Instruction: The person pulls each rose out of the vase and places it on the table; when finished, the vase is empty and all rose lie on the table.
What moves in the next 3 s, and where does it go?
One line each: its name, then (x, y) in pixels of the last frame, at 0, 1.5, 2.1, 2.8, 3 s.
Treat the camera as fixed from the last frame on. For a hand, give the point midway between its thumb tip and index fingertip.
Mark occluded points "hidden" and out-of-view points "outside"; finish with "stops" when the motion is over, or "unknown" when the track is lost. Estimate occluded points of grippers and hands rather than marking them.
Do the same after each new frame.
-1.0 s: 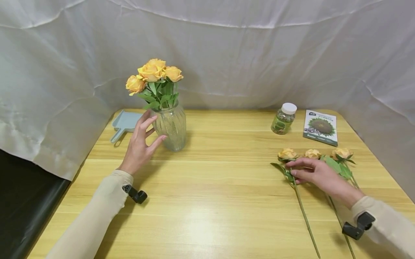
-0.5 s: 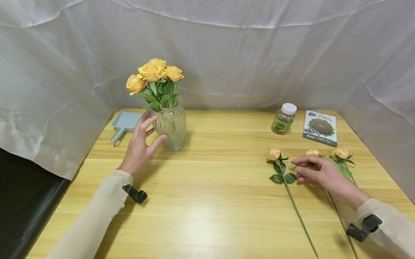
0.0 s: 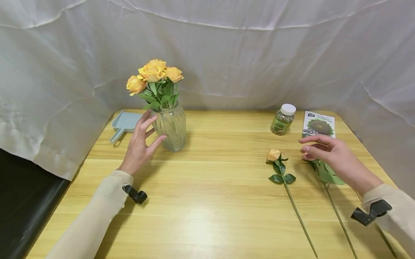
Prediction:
right hand: (303, 145) (224, 92) (188, 98) (173, 99) (173, 95)

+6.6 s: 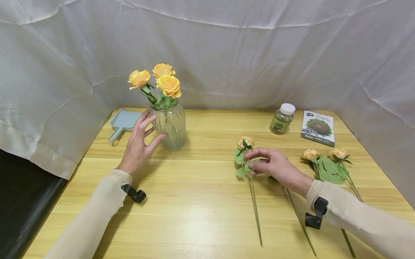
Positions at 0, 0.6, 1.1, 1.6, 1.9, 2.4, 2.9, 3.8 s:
right hand: (248, 161) (246, 170) (251, 163) (253, 135) (241, 120) (214, 108) (194, 102) (171, 105)

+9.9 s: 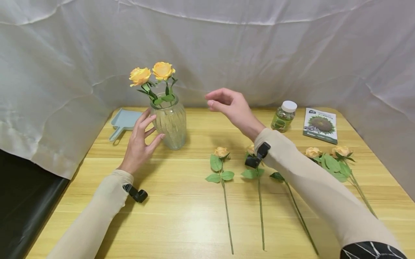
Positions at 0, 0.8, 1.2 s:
right hand: (208, 100) (178, 96) (167, 97)

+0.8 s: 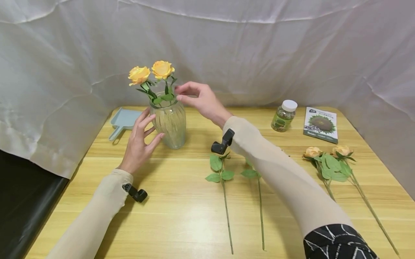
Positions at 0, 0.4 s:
right hand: (177, 95) (167, 96)

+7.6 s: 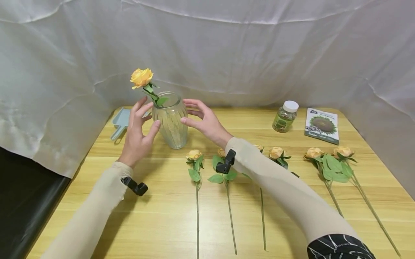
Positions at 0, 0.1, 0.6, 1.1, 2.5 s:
yellow rose: (156, 99) (156, 99) (159, 96) (161, 96) (74, 48)
left hand: (157, 113) (158, 108) (160, 96) (163, 93) (72, 40)

